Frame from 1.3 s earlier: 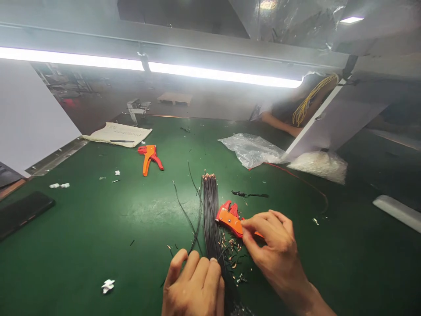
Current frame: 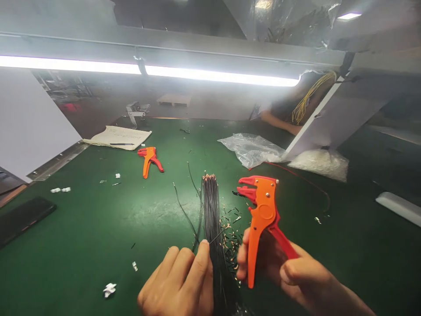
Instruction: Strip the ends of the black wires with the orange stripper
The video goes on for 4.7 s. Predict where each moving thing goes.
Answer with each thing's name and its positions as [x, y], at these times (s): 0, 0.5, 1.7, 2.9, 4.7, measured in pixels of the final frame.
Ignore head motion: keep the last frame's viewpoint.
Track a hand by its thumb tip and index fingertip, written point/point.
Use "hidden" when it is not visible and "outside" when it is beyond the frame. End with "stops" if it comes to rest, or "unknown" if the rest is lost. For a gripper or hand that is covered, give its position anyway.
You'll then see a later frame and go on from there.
orange and red wire stripper: [264, 215] [247, 244] [249, 249] [247, 246] [269, 261]
black wire pair with silver terminals: [209, 243] [215, 247] [219, 261] [222, 257] [199, 253]
left hand: [199, 249]/[206, 244] [206, 258]/[215, 245] [220, 272]/[228, 261] [223, 265]/[226, 257] [188, 251]/[202, 254]
right hand: [280, 283]/[246, 241] [263, 297]/[238, 280] [263, 298]/[246, 301] [257, 281]/[253, 297] [307, 305]/[249, 305]

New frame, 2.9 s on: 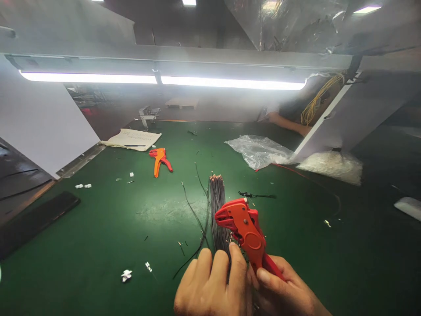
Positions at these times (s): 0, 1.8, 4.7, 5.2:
orange and red wire stripper: [252, 241] [273, 254] hidden hidden
black wire pair with silver terminals: [228, 248] [208, 241] [212, 242] [210, 248]
left hand: [229, 256]/[232, 249] [198, 240]/[211, 242] [211, 239]/[213, 258] [211, 242]/[205, 260]
right hand: [261, 271]/[258, 288] [307, 292]/[253, 293] unknown

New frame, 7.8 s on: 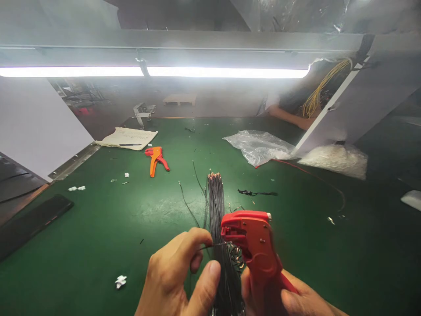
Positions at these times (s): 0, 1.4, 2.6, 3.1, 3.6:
orange and red wire stripper: [262, 259] [271, 259] [276, 268] [276, 267] [271, 260]
black wire pair with silver terminals: [206, 248] [215, 244] hidden hidden [217, 248]
left hand: [211, 256]/[215, 253] [200, 249]/[213, 247] unknown
right hand: [280, 307]/[242, 302] outside/[259, 295] [314, 314]/outside [297, 306]/outside outside/[242, 290]

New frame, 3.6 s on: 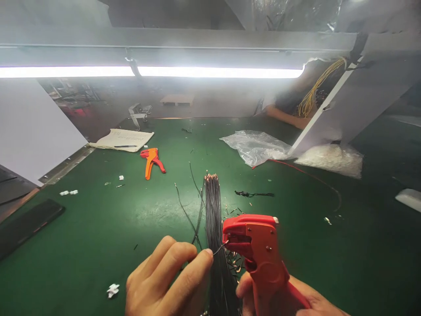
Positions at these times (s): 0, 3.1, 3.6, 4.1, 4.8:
orange and red wire stripper: [268, 265] [253, 236] [270, 229] [258, 246] [254, 251]
black wire pair with silver terminals: [212, 254] hidden hidden [220, 256] [226, 262]
right hand: outside/[238, 297] [252, 265]/[241, 260] [277, 272]/[271, 237] [280, 299]/[244, 249] [269, 298]/[241, 276]

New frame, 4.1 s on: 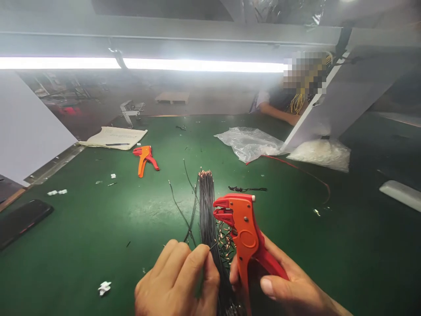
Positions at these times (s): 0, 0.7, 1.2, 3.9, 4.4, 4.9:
orange and red wire stripper: [247, 238] [243, 243] [242, 242] hidden [255, 261] [251, 246]
black wire pair with silver terminals: [209, 249] [216, 255] [220, 257] [194, 261] [201, 255] [194, 244]
left hand: [201, 252]/[206, 257] [210, 255]/[216, 264] [209, 258]/[218, 265] [182, 257]/[191, 270] [190, 259]/[198, 259] [185, 249]/[195, 248]
right hand: [266, 287]/[234, 241] [256, 287]/[231, 268] [253, 276]/[233, 277] unknown

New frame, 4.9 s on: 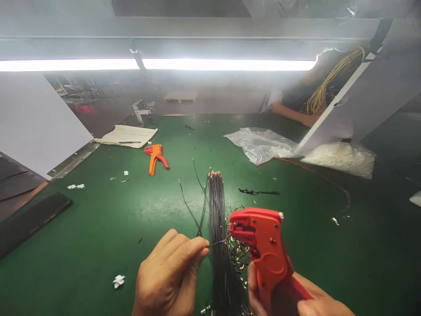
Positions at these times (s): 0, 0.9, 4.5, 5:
orange and red wire stripper: [265, 251] [259, 231] [263, 232] [263, 232]
black wire pair with silver terminals: [208, 246] [226, 265] [235, 269] [191, 239]
left hand: [199, 250]/[209, 251] [215, 261]/[227, 269] unknown

